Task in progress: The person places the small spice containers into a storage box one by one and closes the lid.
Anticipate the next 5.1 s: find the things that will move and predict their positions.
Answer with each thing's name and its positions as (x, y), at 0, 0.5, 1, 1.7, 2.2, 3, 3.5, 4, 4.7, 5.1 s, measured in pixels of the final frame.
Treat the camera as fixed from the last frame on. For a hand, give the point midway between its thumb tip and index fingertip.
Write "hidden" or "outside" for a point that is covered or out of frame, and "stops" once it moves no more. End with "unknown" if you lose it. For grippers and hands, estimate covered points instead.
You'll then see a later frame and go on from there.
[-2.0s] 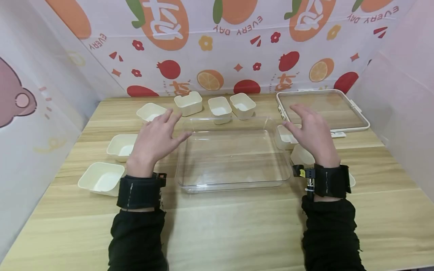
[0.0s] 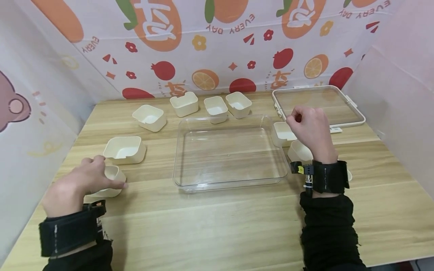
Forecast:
small cream spice container: (108, 182) (106, 180) (104, 178) (125, 139) (150, 130) (182, 124) (191, 124) (195, 124) (200, 124) (202, 128)
right hand: (281, 119) (282, 119) (282, 119) (283, 119) (283, 119) (272, 136) (270, 146) stops

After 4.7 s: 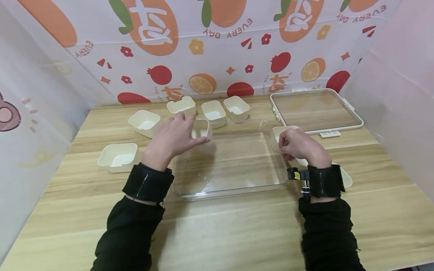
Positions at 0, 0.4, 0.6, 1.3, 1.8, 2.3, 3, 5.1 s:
small cream spice container: (198, 130) (200, 134) (199, 137) (198, 140) (199, 140) (192, 139) stops
left hand: (189, 129) (191, 133) (189, 134) (189, 138) (190, 136) (184, 123) (149, 128) (112, 154)

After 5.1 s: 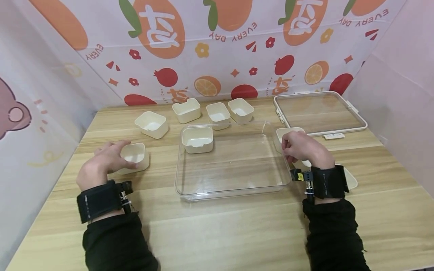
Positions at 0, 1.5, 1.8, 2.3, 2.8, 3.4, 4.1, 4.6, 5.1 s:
small cream spice container: (132, 157) (133, 157) (135, 157) (135, 156) (134, 151) (165, 118) (213, 119) (227, 119) (234, 123)
left hand: (120, 153) (121, 154) (122, 154) (123, 153) (121, 148) (156, 120) (201, 120) (215, 119) (222, 122)

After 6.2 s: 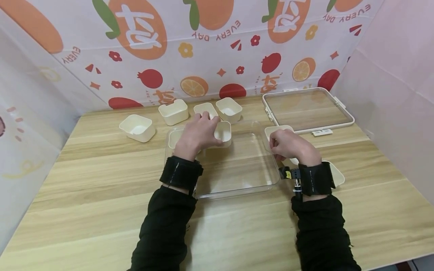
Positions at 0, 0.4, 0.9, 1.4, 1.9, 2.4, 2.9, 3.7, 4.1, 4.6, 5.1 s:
left hand: (209, 133) (209, 137) (210, 138) (207, 138) (205, 139) (204, 130) (173, 111) (134, 116) (131, 119) (127, 120) (127, 119)

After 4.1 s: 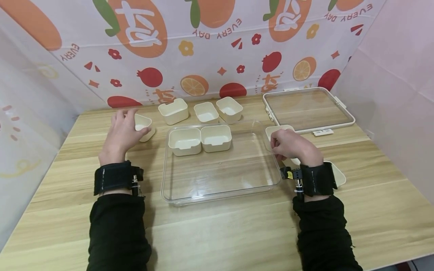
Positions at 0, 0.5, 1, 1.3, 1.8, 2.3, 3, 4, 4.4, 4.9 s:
small cream spice container: (142, 127) (142, 126) (142, 126) (142, 126) (142, 125) (143, 126) (142, 129) (140, 129) (136, 122) (144, 103)
left hand: (130, 118) (127, 119) (126, 118) (125, 118) (129, 120) (127, 121) (132, 133) (130, 132) (126, 123) (135, 97)

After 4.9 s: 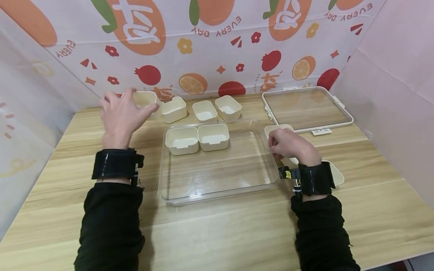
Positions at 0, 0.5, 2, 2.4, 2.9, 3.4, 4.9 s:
small cream spice container: (142, 102) (179, 94) (244, 111) (248, 119) (250, 123) (253, 127) (249, 133)
left hand: (133, 95) (167, 85) (234, 109) (238, 113) (239, 118) (240, 126) (234, 134)

